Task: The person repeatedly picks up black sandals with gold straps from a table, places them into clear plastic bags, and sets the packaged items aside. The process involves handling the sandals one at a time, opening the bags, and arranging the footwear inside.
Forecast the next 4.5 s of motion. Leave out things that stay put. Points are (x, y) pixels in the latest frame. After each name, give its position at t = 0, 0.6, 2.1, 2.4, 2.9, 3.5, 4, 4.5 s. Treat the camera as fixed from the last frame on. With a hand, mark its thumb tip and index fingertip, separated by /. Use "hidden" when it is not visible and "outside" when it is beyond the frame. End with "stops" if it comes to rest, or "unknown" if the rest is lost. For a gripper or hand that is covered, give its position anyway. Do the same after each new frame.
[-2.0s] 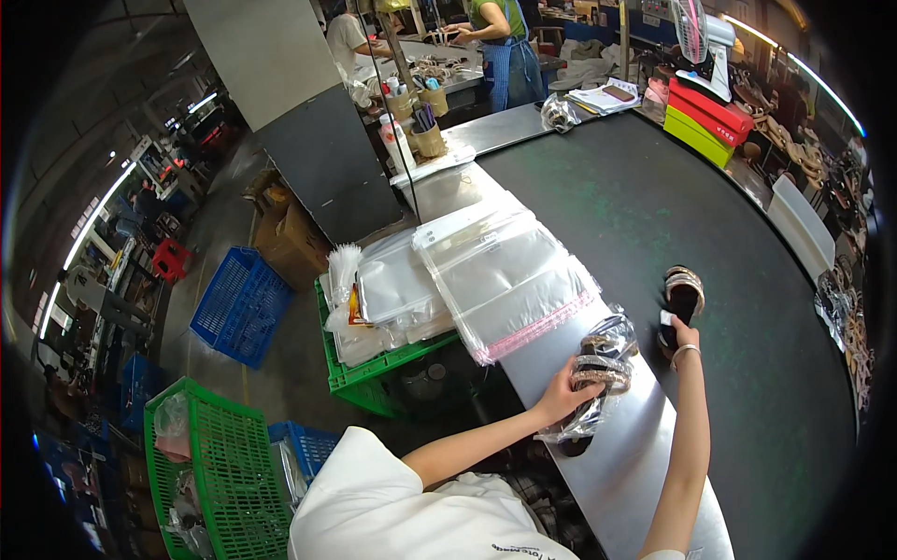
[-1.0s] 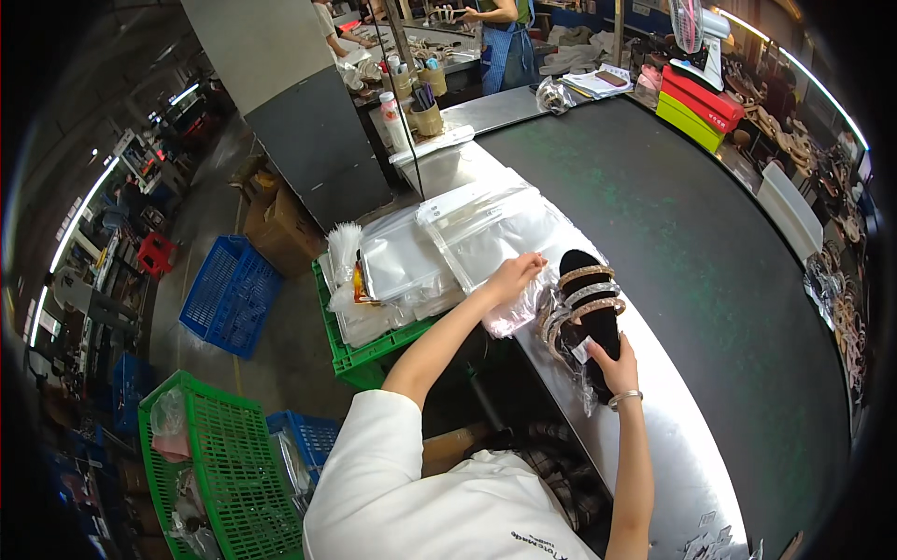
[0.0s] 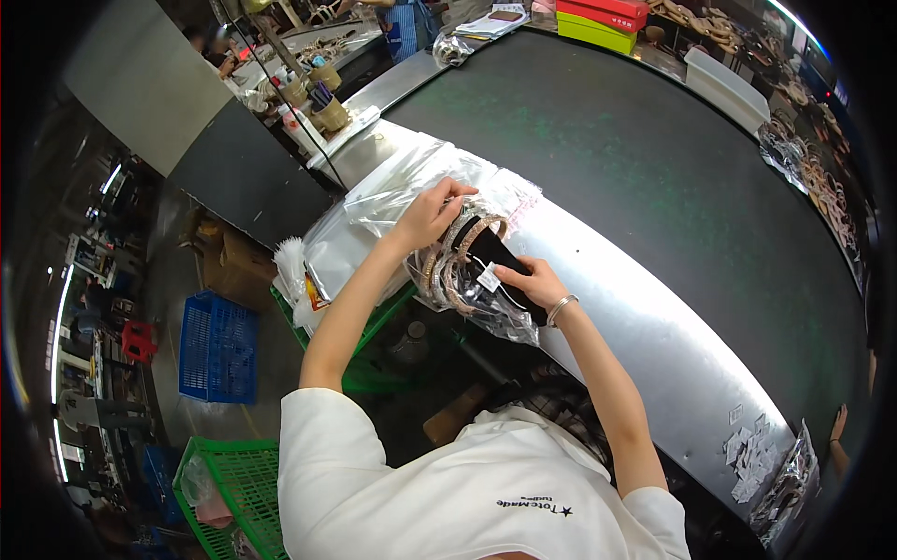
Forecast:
black sandal with gold straps in clear wrap: (462, 291) (511, 217) (645, 306) (645, 306) (645, 306) (568, 368) (567, 363) (622, 442)
black sandal with gold straps: (493, 259) (559, 180) (682, 337) (682, 337) (682, 337) (619, 394) (619, 389) (658, 436)
large clear bag with pink seal strip: (442, 210) (528, 169) (658, 326) (642, 316) (654, 327) (585, 373) (587, 374) (634, 433)
left hand: (457, 197)/(462, 193) (547, 292)/(551, 278) (576, 359)/(576, 374) (545, 347)/(548, 351) (553, 365)/(564, 359) (520, 393)/(516, 382) (536, 385)/(526, 375) (573, 404)/(572, 384)
right hand: (499, 264)/(504, 273) (559, 236)/(558, 231) (567, 387)/(578, 383) (607, 512)/(610, 510) (647, 419)/(644, 411) (595, 443)/(594, 443) (585, 439)/(586, 434) (669, 479)/(684, 451)

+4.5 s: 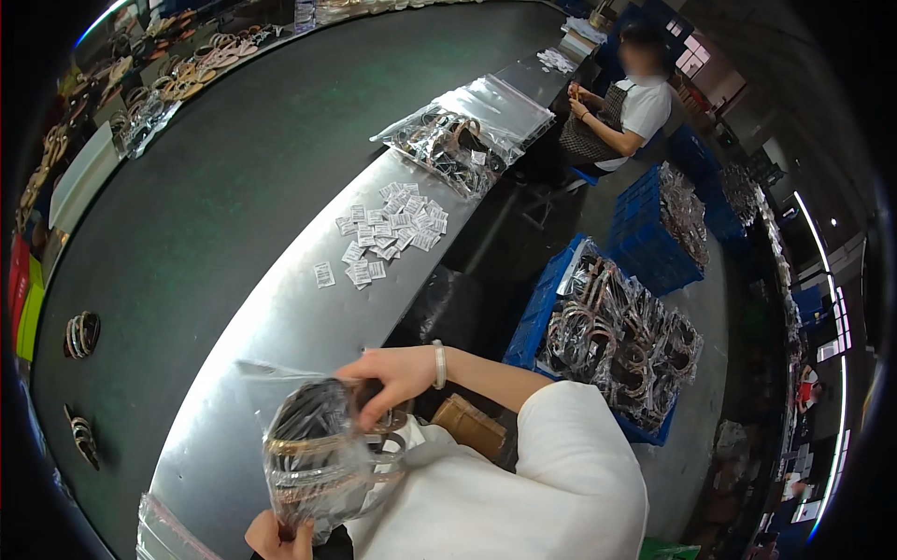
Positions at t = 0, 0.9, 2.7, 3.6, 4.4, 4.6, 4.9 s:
black sandal with gold straps in clear wrap: (329, 479) (464, 159) (462, 150) stops
black sandal with gold straps: (320, 437) (472, 151) (460, 141) stops
large clear bag with pink seal strip: (325, 451) (464, 152) (459, 144) stops
black sandal with gold straps: (83, 438) (83, 438) (78, 386) (200, 313) (167, 285) (182, 324) (217, 356)
left hand: (304, 518)/(287, 517) (301, 407)/(270, 389) (75, 403)/(71, 394) (131, 307)/(114, 298) outside outside outside
right hand: (366, 425)/(337, 399) (488, 148)/(494, 171) (307, 378)/(309, 377) (327, 367)/(325, 363) (200, 295)/(189, 276) (229, 329)/(208, 308) (264, 364)/(240, 339)

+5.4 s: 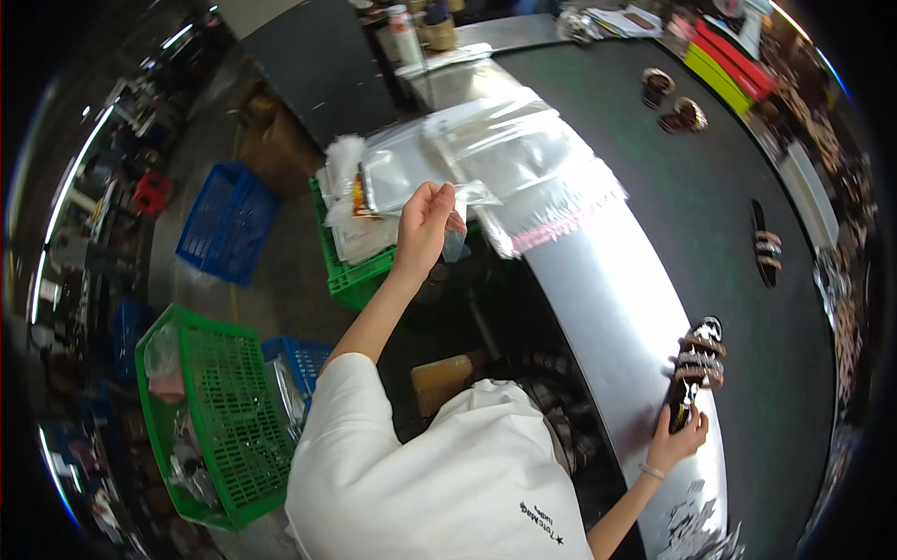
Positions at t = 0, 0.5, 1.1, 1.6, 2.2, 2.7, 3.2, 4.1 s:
black sandal with gold straps: (694, 372) (688, 379) (688, 379) (688, 381) (684, 376) (651, 362) (762, 314) (756, 340)
small clear plastic bag: (455, 210) (651, 324) (660, 380) (661, 395) (618, 342) (668, 339) (782, 294) (758, 333)
left hand: (452, 193)/(453, 206) (641, 331)/(640, 337) (654, 379)/(654, 374) (671, 351)/(654, 361) (645, 317)/(648, 327) (665, 393)/(673, 392) (746, 314)/(755, 305) (701, 195)/(705, 154)
right hand: (670, 408)/(695, 400) (647, 376)/(661, 373) (650, 408)/(663, 410) (661, 426)/(682, 432) (668, 439)/(687, 434) (656, 409)/(660, 402) (751, 347)/(748, 343) (670, 388)/(706, 384)

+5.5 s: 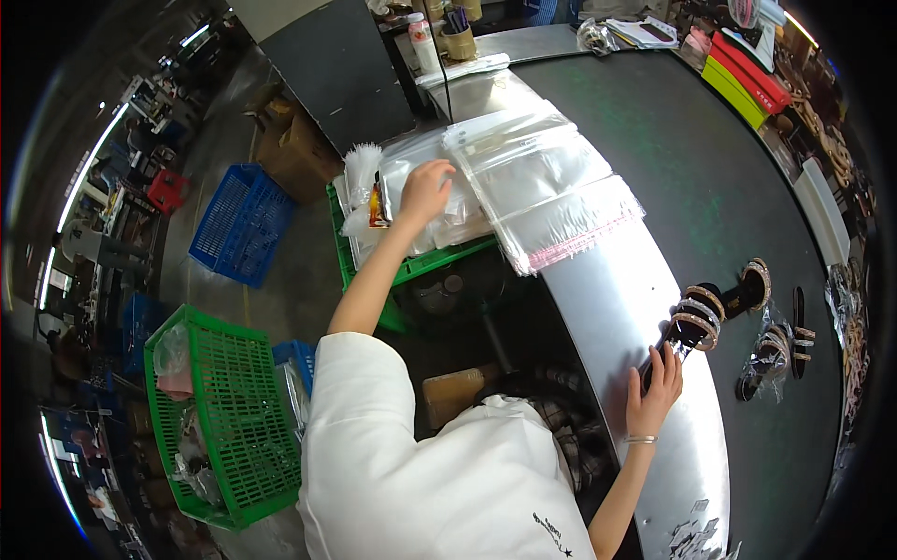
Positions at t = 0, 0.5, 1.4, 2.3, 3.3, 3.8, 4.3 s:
black sandal with gold straps: (684, 333) (688, 331) (695, 349) (695, 349) (695, 349) (695, 349) (695, 375)
small clear plastic bag: (428, 182) (431, 185) (489, 156) (678, 311) (655, 328) (666, 335) (681, 321)
left hand: (454, 184)/(456, 175) (439, 193)/(437, 188) (502, 161)/(509, 158) (653, 262)/(658, 271) (659, 318)/(657, 324) (649, 285)/(655, 293) (667, 280)/(663, 293)
right hand: (640, 373)/(656, 354) (642, 372)/(651, 357) (631, 331)/(644, 316) (683, 318)/(679, 317) (659, 337)/(667, 336) (670, 359)/(671, 364) (657, 404)/(679, 407)

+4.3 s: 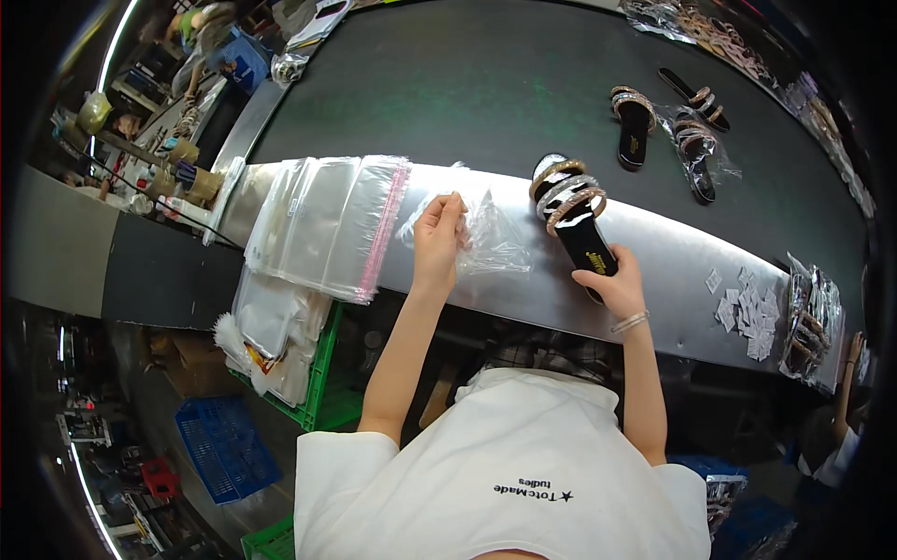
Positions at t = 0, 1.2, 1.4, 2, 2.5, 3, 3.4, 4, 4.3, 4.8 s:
black sandal with gold straps: (577, 221) (516, 182) (532, 169) (600, 134) stops
small clear plastic bag: (469, 231) (482, 176) (505, 174) (598, 128) stops
small clear plastic bag: hidden hidden hidden (517, 222) (479, 215) (479, 223) (479, 230) (479, 243) (467, 222) (457, 248)
left hand: (457, 197)/(465, 209) (583, 287)/(589, 279) (589, 295)/(595, 286) (496, 229)/(483, 204) (486, 245)/(490, 239) (482, 250)/(485, 243) (481, 251)/(482, 245) (462, 240)/(468, 238) (428, 243)/(440, 247) (398, 251)/(417, 267)
right hand: (575, 274)/(599, 253) (563, 246)/(576, 217) (570, 222)/(583, 199) (549, 207)/(556, 182) outside (353, 369)/(285, 349) (438, 293)/(413, 268) (484, 258)/(485, 240) (487, 241)/(494, 235) (504, 218)/(507, 214)

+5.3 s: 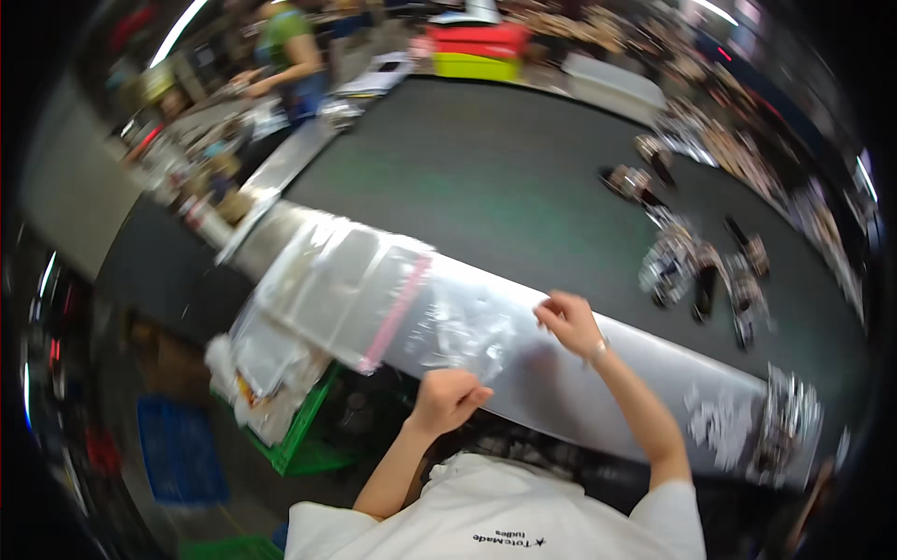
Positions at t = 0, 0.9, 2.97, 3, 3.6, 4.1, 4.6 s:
small clear plastic bag: (465, 333) (432, 335) (556, 344) (550, 349) (500, 355) (513, 356) (514, 350)
black sandal with gold straps: (655, 158) (667, 165) (617, 367) (611, 368) (527, 344) (517, 341) (500, 348)
black sandal with gold straps: (634, 188) (634, 188) (634, 188) (634, 188) (634, 188) (657, 239) (638, 246)
left hand: (489, 385)/(466, 394) (475, 382)/(467, 389) (523, 382)/(528, 345) (513, 364)/(524, 338) (496, 348)/(486, 335) (509, 356)/(489, 330) (507, 344)/(489, 321)
right hand: (541, 310)/(543, 312) (669, 192)/(684, 181) (567, 398)/(581, 373) (566, 408)/(575, 380) (681, 357)/(685, 355) (672, 258)/(678, 253) (639, 271)/(636, 277)

